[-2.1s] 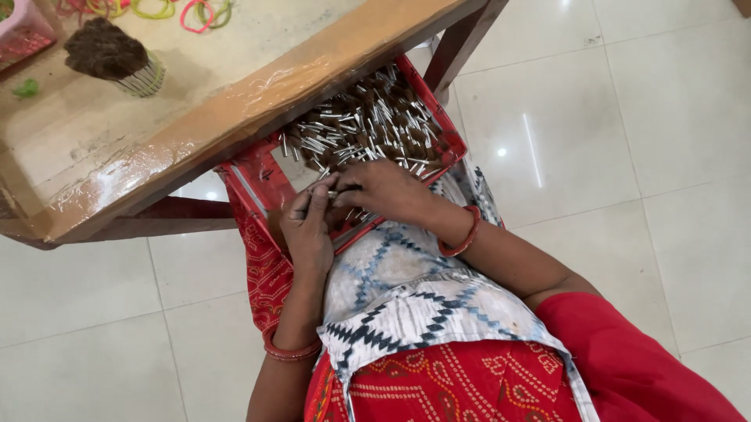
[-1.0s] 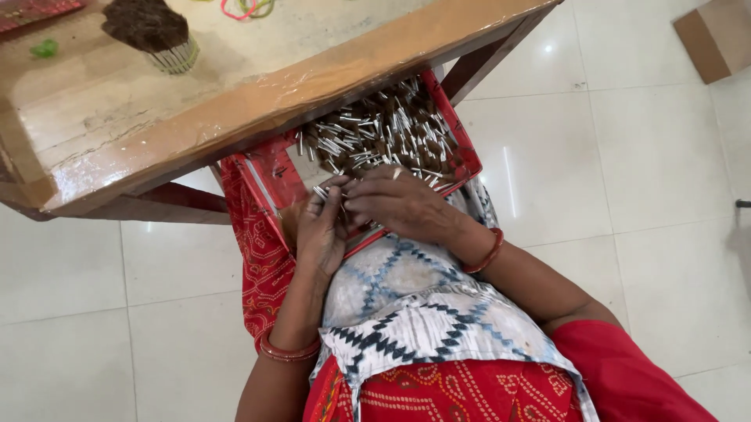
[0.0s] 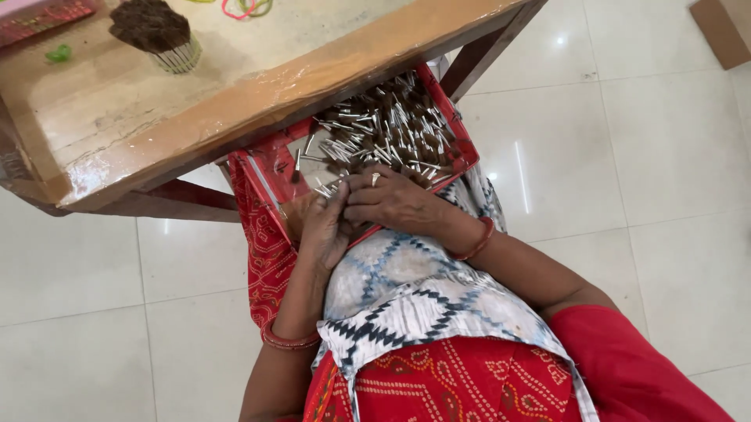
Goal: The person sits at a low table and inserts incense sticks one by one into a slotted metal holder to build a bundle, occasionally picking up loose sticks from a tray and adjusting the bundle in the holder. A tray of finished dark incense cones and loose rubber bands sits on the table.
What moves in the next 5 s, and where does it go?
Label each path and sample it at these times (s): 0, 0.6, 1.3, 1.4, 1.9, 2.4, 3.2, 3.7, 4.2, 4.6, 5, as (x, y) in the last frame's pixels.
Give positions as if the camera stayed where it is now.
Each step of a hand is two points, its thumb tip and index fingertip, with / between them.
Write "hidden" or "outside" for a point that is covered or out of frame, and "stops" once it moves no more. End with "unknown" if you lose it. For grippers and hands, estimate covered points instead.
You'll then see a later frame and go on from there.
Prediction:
bundle of brown brush heads with silver ferrules: (332, 193) (313, 196) (309, 199) (308, 199) (326, 198) (325, 197) (351, 210) (330, 188) (325, 203) (335, 188) (336, 191)
red rectangular tray of loose brush heads: (356, 154) (356, 154) (356, 154) (356, 154) (356, 154) (356, 154) (356, 154) (356, 154) (356, 154) (394, 157) (366, 155)
left hand: (339, 185)/(349, 185) (313, 187)/(324, 184) (306, 184)/(318, 179) (305, 184)/(317, 178) (348, 198)/(348, 190) (347, 196)/(347, 187) (366, 202)/(374, 202) (340, 188)/(350, 184) (332, 189)/(349, 188) (346, 179)/(360, 187) (344, 183)/(357, 185)
right hand: (359, 220)/(350, 211) (356, 170)/(358, 163) (341, 197)/(340, 190) (347, 189)/(347, 181) (343, 193)/(334, 182) (345, 185)/(344, 173) (376, 156)/(365, 133) (357, 170)/(354, 155) (379, 210)/(383, 201) (407, 218)/(419, 214) (379, 155)/(387, 138)

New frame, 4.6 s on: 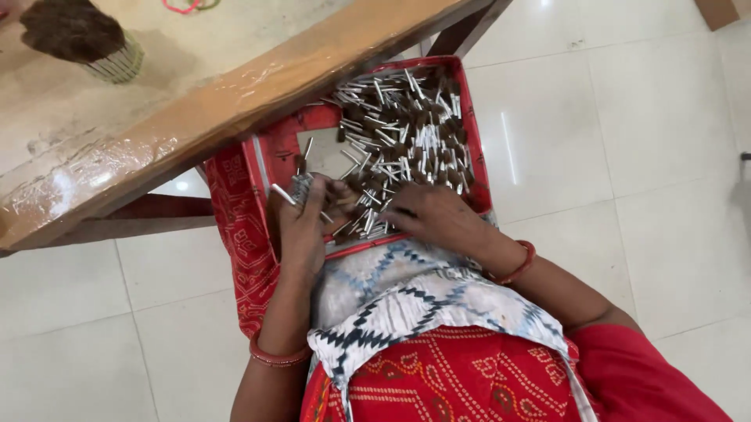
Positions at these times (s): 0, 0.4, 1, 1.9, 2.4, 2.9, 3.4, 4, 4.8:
bundle of brown brush heads with silver ferrules: (307, 192) (309, 195) (303, 195) (288, 200) (317, 199) (324, 204) (300, 198) (294, 200) (291, 199)
red rectangular tray of loose brush heads: (365, 158) (339, 155) stops
left hand: (319, 182)/(335, 189) (317, 186)/(332, 186) (314, 190)/(320, 178) (286, 187)/(302, 182) (339, 199)/(344, 191) (342, 198)/(347, 195) (303, 187)/(322, 183) (310, 188)/(316, 179) (307, 189)/(309, 180)
right hand: (387, 219)/(400, 213) (354, 152)/(361, 133) (338, 182)/(341, 172) (337, 228)/(315, 222) (332, 200)/(316, 174) (323, 141)/(330, 140) (331, 202)/(321, 187) (330, 182)/(327, 169) (325, 187)/(324, 173)

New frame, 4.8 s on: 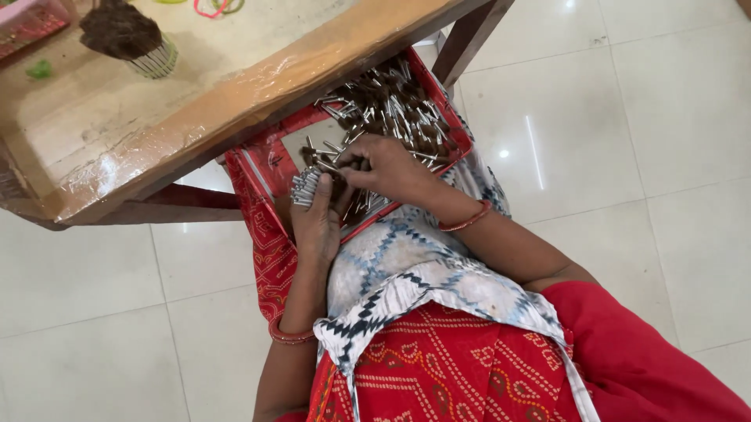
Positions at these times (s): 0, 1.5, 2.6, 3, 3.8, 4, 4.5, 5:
bundle of brown brush heads with silver ferrules: (311, 188) (356, 208) (357, 192) (361, 199) (305, 186) (302, 185) (322, 188) (328, 189)
left hand: (325, 178)/(328, 170) (376, 212)/(381, 210) (375, 195)/(381, 192) (382, 203)/(386, 201) (320, 173)/(323, 166) (315, 174)/(322, 170) (338, 183)/(343, 180) (348, 185)/(351, 174)
right hand: (343, 176)/(342, 163) (339, 153)/(333, 142) (367, 129)/(368, 100) (369, 132)/(361, 118) (353, 195)/(358, 182) (359, 172)/(364, 163) (359, 141)/(355, 136) (352, 152)/(346, 139)

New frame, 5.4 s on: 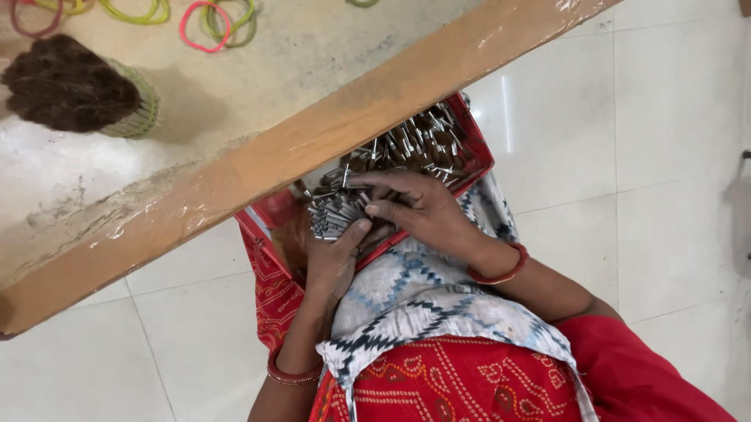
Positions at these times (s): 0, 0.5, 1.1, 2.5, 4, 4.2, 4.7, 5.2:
bundle of brown brush heads with silver ferrules: (337, 213) (355, 227) (379, 245) (300, 219) (378, 263) (357, 250) (316, 218) (313, 227)
red rectangular tray of loose brush heads: (367, 177) (367, 177) (384, 175) (383, 183) stops
left hand: (367, 219)/(361, 199) (371, 228)/(364, 207) (410, 262)/(410, 253) (317, 203)/(323, 194) (410, 286)/(411, 274) (394, 266)/(393, 253) (336, 206)/(338, 189) (352, 212)/(343, 184)
right hand: (374, 203)/(357, 188) (354, 285)/(319, 231) (443, 214)/(452, 214) (342, 205)/(339, 187) (318, 189)/(319, 176) (313, 186)/(310, 169) (354, 292)/(317, 244) (361, 283)/(316, 243)

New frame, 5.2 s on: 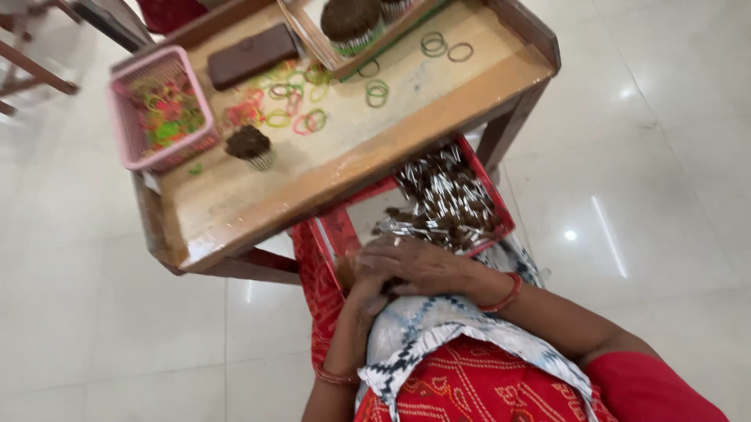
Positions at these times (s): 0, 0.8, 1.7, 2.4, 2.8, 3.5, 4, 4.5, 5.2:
bundle of brown brush heads with silver ferrules: (367, 266) (357, 267) (412, 289) (371, 256) (370, 256) (371, 254) (353, 267) (356, 269) (376, 272)
left hand: (398, 262)/(394, 243) (346, 261)/(350, 257) (442, 309)/(439, 298) (387, 248)/(384, 240) (388, 247)/(386, 239) (382, 249)/(381, 241) (355, 255)/(356, 249) (355, 260)/(358, 252) (398, 261)/(392, 246)
right hand: (394, 297)/(361, 253) (391, 254)/(387, 247) (409, 222)/(401, 218) (396, 254)/(393, 243) (385, 236)/(382, 230) (397, 250)/(399, 243) (399, 216)/(397, 203) (387, 247)/(390, 242) (391, 297)/(365, 251)

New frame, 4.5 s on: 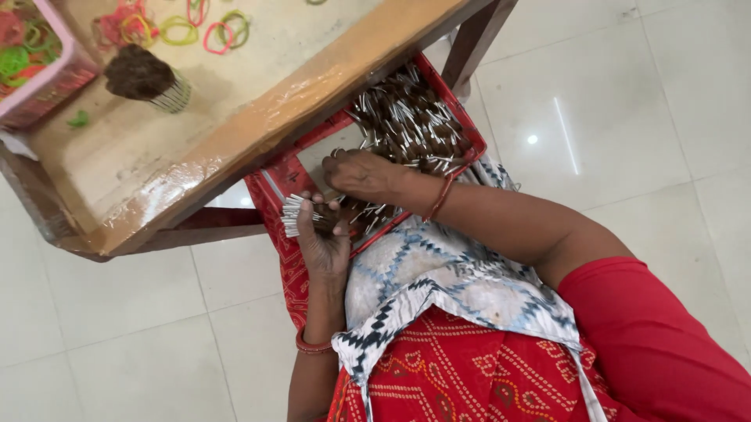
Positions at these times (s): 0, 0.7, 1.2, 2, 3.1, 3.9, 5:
bundle of brown brush heads with silver ferrules: (305, 216) (329, 215) (296, 210) (304, 211) (294, 203) (301, 212) (306, 208)
left hand: (302, 205)/(305, 195) (353, 202)/(344, 185) (303, 202)/(298, 190) (313, 200)/(309, 189) (296, 195)/(305, 189) (314, 200)/(317, 193) (321, 197)/(321, 189)
right hand: (339, 185)/(342, 179) (346, 252)/(308, 201) (354, 152)/(358, 148) (346, 158)/(335, 150) (323, 210)/(302, 203) (342, 177)/(344, 166) (343, 208)/(343, 193)

